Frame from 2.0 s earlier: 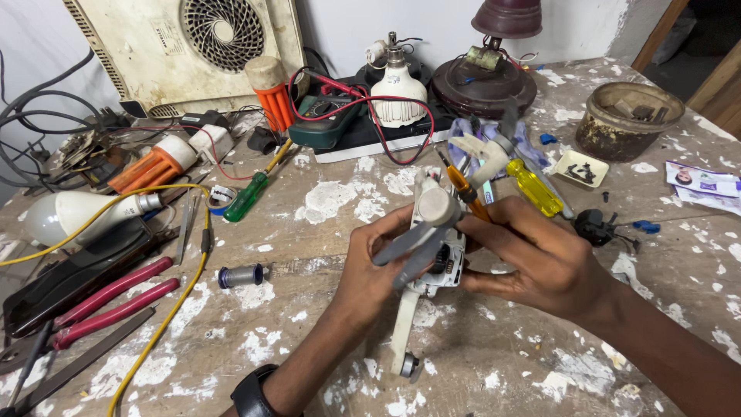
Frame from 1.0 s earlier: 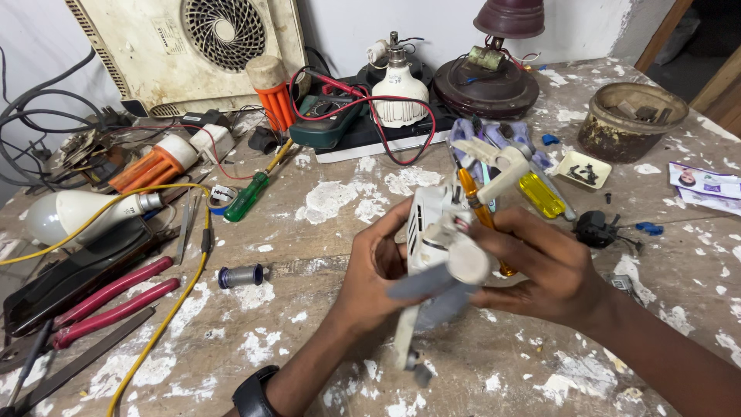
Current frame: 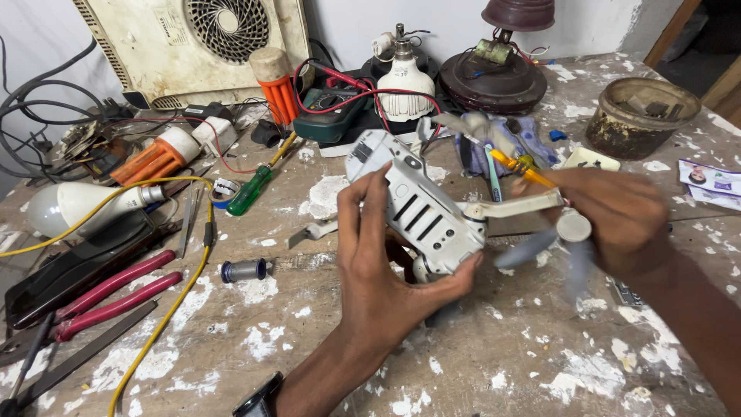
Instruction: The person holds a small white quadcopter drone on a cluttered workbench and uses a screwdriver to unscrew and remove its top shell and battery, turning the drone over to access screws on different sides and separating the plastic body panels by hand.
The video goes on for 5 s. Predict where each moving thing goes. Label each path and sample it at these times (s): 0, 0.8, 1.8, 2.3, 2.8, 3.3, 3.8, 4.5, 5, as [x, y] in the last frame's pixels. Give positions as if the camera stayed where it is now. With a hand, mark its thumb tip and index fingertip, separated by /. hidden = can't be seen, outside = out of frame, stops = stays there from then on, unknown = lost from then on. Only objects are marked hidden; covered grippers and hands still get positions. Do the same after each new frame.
white quadcopter drone: [417, 208] [414, 211] [430, 215] [435, 218] [444, 220] [438, 223] [431, 218] [445, 243] [448, 251]
orange precision screwdriver: [533, 175] [626, 222] [608, 246] [605, 211] [555, 202] [551, 199] [526, 185] [509, 199] [483, 209]
left hand: [472, 258]/[386, 164] [467, 258]/[391, 171] [485, 271]/[413, 172] [487, 273]/[410, 163] [483, 288]/[425, 173] [477, 285]/[417, 179] [459, 261]/[393, 175] [435, 278]/[415, 198] [434, 261]/[447, 225]
right hand: [532, 201]/[535, 186] [665, 222]/[615, 209] [637, 249]/[604, 232] [623, 209]/[596, 202] [547, 205]/[533, 196] [538, 207]/[524, 205] [497, 265]/[526, 193] [492, 276]/[495, 234] [472, 297]/[471, 238]

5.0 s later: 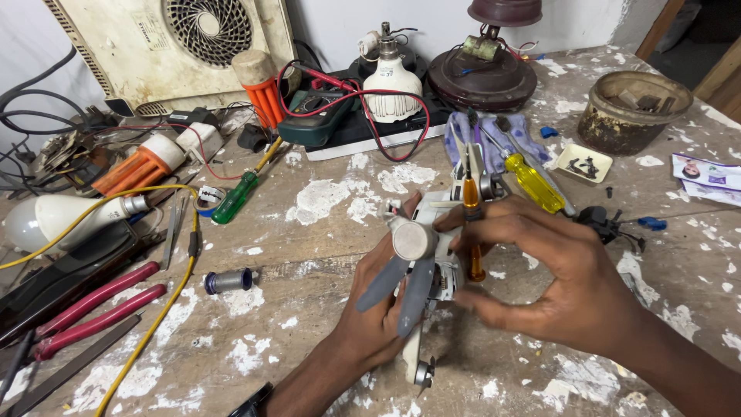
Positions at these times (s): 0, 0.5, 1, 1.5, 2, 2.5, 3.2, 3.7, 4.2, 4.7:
white quadcopter drone: [438, 255] [445, 257] [444, 256] [438, 265] [433, 270] [438, 265] [440, 254] [429, 240] [424, 238] [420, 235]
orange precision screwdriver: [472, 211] [482, 217] [480, 224] [480, 243] [475, 251] [486, 247] [498, 227] [484, 235] [484, 208] [473, 223]
left hand: [423, 266]/[437, 228] [423, 269]/[439, 247] [442, 278]/[450, 241] [448, 314]/[452, 213] [426, 326]/[458, 227] [436, 311]/[451, 234] [461, 308]/[441, 206] [455, 293]/[425, 201] [462, 296]/[424, 201] [458, 315]/[431, 212]
right hand: [463, 301]/[461, 241] [483, 301]/[482, 232] [468, 297]/[469, 247] [486, 321]/[473, 268] [487, 323]/[475, 276] [479, 314]/[477, 261] [516, 307]/[502, 254] [485, 298]/[478, 259] [469, 285]/[465, 240] [461, 294]/[450, 247]

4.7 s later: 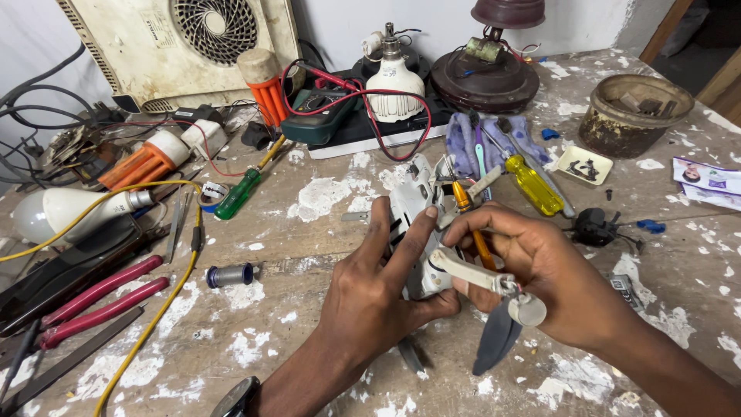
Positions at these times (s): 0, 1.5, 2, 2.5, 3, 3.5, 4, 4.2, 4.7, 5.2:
white quadcopter drone: [419, 234] [414, 221] [415, 216] [429, 224] [427, 223] [429, 222] [435, 224] [439, 227] stops
orange precision screwdriver: [472, 222] [483, 230] [474, 228] [500, 263] [498, 265] [497, 259] [496, 238] stops
left hand: [456, 313]/[430, 211] [452, 302]/[429, 222] [433, 268]/[430, 218] [425, 260]/[447, 231] [429, 269]/[442, 230] [420, 257]/[444, 231] [420, 275]/[449, 232] [424, 267]/[451, 238] [424, 274]/[454, 241] [425, 278]/[450, 244]
right hand: [458, 292]/[449, 246] [461, 306]/[466, 261] [466, 285]/[484, 263] [474, 294]/[459, 244] [468, 290]/[466, 221] [467, 285]/[473, 228] [471, 278]/[467, 196] [477, 290]/[463, 262] [461, 278]/[473, 179] [461, 272]/[470, 196]

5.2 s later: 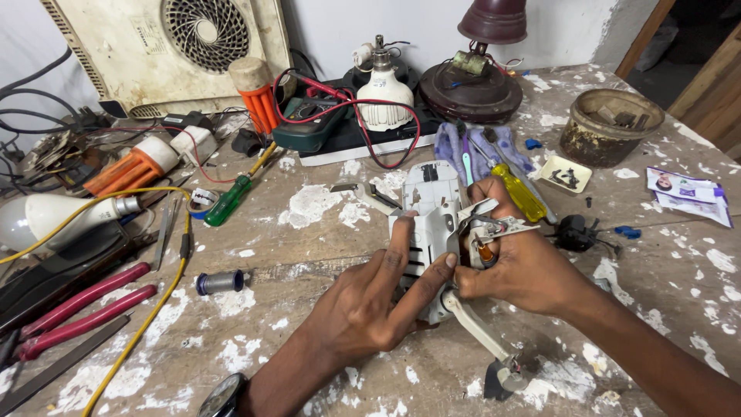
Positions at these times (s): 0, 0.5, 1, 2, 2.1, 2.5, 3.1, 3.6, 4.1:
white quadcopter drone: [433, 236] [419, 224] [370, 214] [397, 222] [402, 227] [384, 220] [392, 221] [394, 219] [397, 217]
orange precision screwdriver: [484, 249] [495, 239] [448, 249] [432, 221] [432, 222] [434, 223] [475, 235] [457, 262] hidden
left hand: [415, 283]/[439, 250] [438, 298]/[429, 232] [396, 229]/[363, 192] [418, 256]/[388, 205] [424, 252]/[389, 200] [408, 233]/[379, 195] [410, 245]/[387, 206] [418, 253]/[388, 222] [426, 248]/[390, 214]
right hand: [450, 277]/[458, 203] [457, 265]/[468, 185] [456, 279]/[446, 231] [462, 242]/[449, 222] [460, 239]/[454, 231] [474, 245]/[451, 224] [467, 250]/[454, 238] [457, 274]/[451, 247] [468, 277]/[450, 247]

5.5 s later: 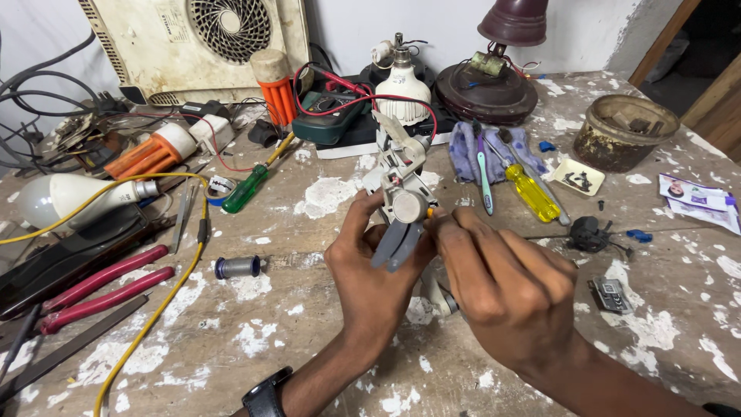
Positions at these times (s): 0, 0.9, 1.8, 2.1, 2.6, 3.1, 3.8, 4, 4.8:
white quadcopter drone: [403, 199] [412, 210] [426, 210] [415, 218] [420, 220] [420, 209] [432, 217] [443, 224] [454, 222]
orange precision screwdriver: [433, 212] hidden [459, 196] [457, 209] [506, 243] [627, 211] [466, 201] [481, 199] [483, 175]
left hand: [430, 231]/[396, 194] [431, 234]/[401, 186] [437, 214]/[430, 199] [426, 226]/[420, 226] [434, 216]/[416, 238] [430, 235]/[410, 189] [432, 220]/[434, 222] [429, 213]/[429, 240] [440, 242]/[452, 223]
right hand: [455, 233]/[456, 225] [468, 230]/[465, 222] [506, 221]/[475, 197] [497, 234]/[477, 218] [504, 267]/[485, 228] [550, 201]/[536, 197] [442, 255]/[453, 192] [457, 258]/[468, 207] [452, 196]/[491, 241]

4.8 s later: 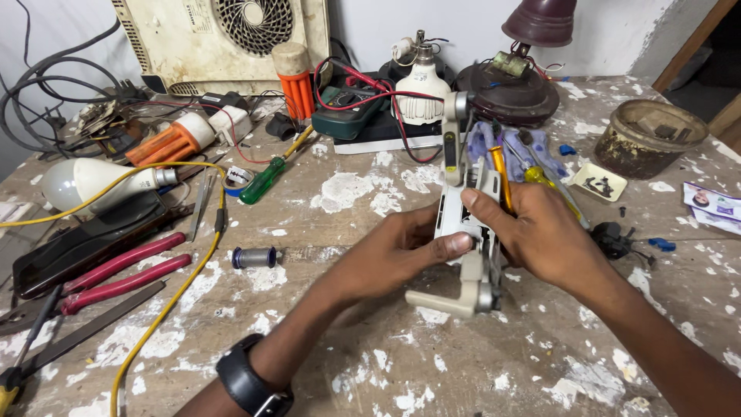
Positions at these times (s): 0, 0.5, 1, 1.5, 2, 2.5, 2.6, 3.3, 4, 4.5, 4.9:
white quadcopter drone: [470, 222] [429, 213] [433, 201] [427, 192] [431, 195] [430, 197] [436, 191] [464, 202] [458, 220] [451, 217] [454, 210]
orange precision screwdriver: [501, 176] [504, 171] [512, 250] [500, 250] [493, 246] [484, 244] [488, 237] [567, 239] [543, 264] [502, 207] [503, 213]
left hand: [458, 241]/[468, 224] [411, 190]/[428, 219] [406, 180]/[429, 213] [404, 187]/[426, 195] [408, 197]/[429, 202] [406, 199]/[422, 208] [428, 214]/[422, 196] [456, 256]/[427, 181] [461, 217]/[437, 239] [454, 201]/[424, 235] [446, 194]/[444, 219]
right hand: [470, 196]/[507, 243] [478, 209]/[473, 210] [469, 229]/[467, 191] [461, 222]/[472, 240] [468, 213]/[478, 226] [469, 214]/[474, 208] [476, 216]/[482, 219] [507, 203]/[519, 215] [467, 264]/[494, 205] [466, 231]/[486, 176] [469, 242]/[500, 119]

